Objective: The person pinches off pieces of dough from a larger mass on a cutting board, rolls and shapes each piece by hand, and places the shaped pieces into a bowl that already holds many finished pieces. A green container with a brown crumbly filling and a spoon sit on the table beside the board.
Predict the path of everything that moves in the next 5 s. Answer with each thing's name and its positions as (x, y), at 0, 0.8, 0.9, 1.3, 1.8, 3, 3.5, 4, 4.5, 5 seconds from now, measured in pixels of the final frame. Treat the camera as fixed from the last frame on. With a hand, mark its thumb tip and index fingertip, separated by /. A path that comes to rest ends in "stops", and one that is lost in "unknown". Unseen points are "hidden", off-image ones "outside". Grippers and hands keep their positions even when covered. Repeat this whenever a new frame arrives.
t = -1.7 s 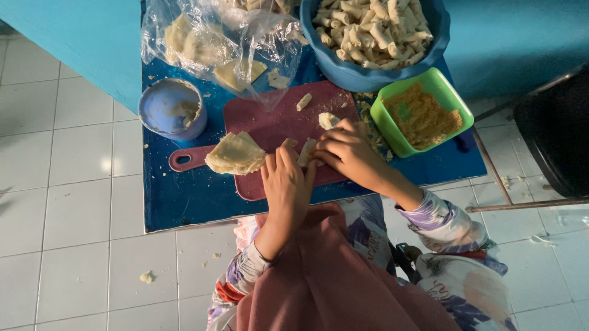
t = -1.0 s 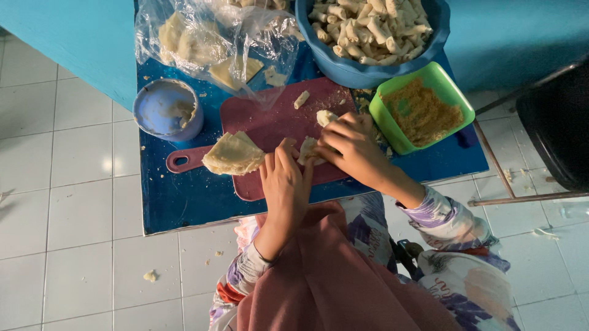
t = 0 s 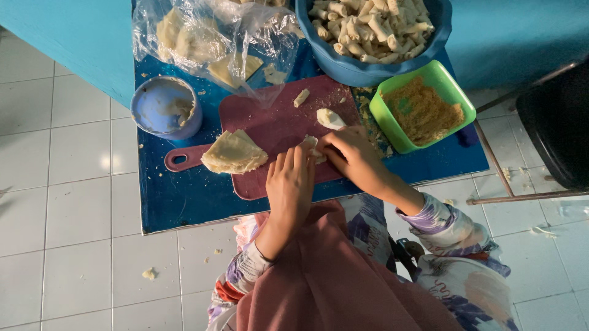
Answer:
thin dough wrapper for a small roll: (312, 149) (310, 143) (309, 145) (310, 141) (312, 141) (312, 142) (309, 141) (306, 141) (311, 138) (307, 108)
left hand: (310, 159)/(304, 151) (308, 152)/(304, 149) (312, 154)/(302, 151) (307, 151)/(304, 143) (310, 153)/(306, 134) (304, 157)/(303, 142) (300, 153)/(301, 128) (233, 153)/(231, 129) (247, 156)/(239, 143) (235, 146)/(234, 145)
right hand: (324, 152)/(322, 147) (318, 154)/(315, 144) (320, 152)/(317, 144) (324, 147)/(319, 136) (321, 152)/(317, 140) (327, 151)/(319, 142) (321, 148)/(313, 135) (310, 145)/(310, 138) (319, 138)/(316, 130) (323, 125)/(309, 115)

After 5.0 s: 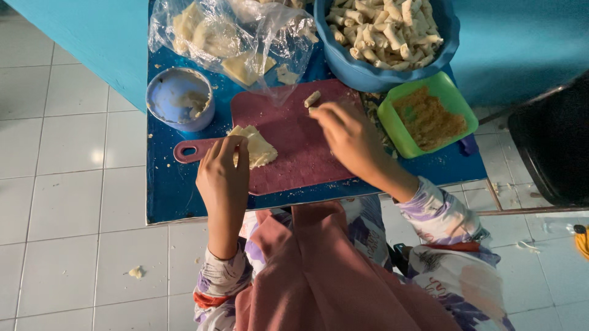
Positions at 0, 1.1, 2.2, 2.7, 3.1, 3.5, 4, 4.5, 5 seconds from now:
thin dough wrapper for a small roll: hidden (323, 149) (322, 154) (319, 157) (319, 157) (319, 157) (319, 157) (309, 157) (317, 157)
white plastic spoon: hidden (339, 126) (357, 122) (353, 127) stops
left hand: (242, 142)/(240, 142) (325, 169)/(329, 154) (316, 178)/(319, 161) (303, 168)/(293, 154) (303, 166)/(293, 162) (303, 160)/(300, 157) (308, 171)/(297, 149) (312, 173)/(294, 146) (315, 169)/(300, 145)
right hand: (329, 128)/(315, 118) (357, 145)/(342, 130) (361, 143)/(361, 137) (420, 136)/(436, 132) (427, 138)/(425, 141) (418, 128)/(419, 134) (321, 151)/(323, 150) (314, 168)/(311, 161) (329, 161)/(335, 154)

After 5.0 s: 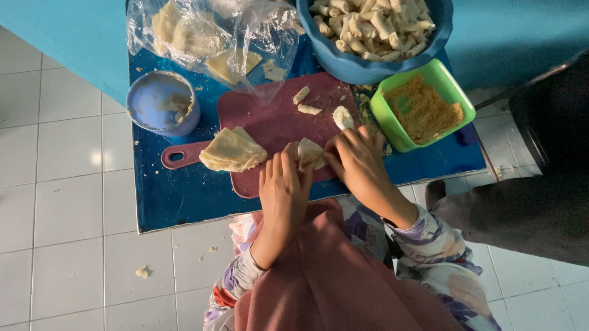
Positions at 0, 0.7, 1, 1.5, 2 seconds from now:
left hand: (310, 165)/(293, 142) (304, 161)/(301, 156) (305, 163)/(298, 161) (300, 173)/(301, 163) (304, 158)/(300, 153)
right hand: (325, 156)/(330, 149) (319, 156)/(317, 146) (318, 160)/(313, 153) (317, 171)/(311, 159) (316, 157)/(310, 149)

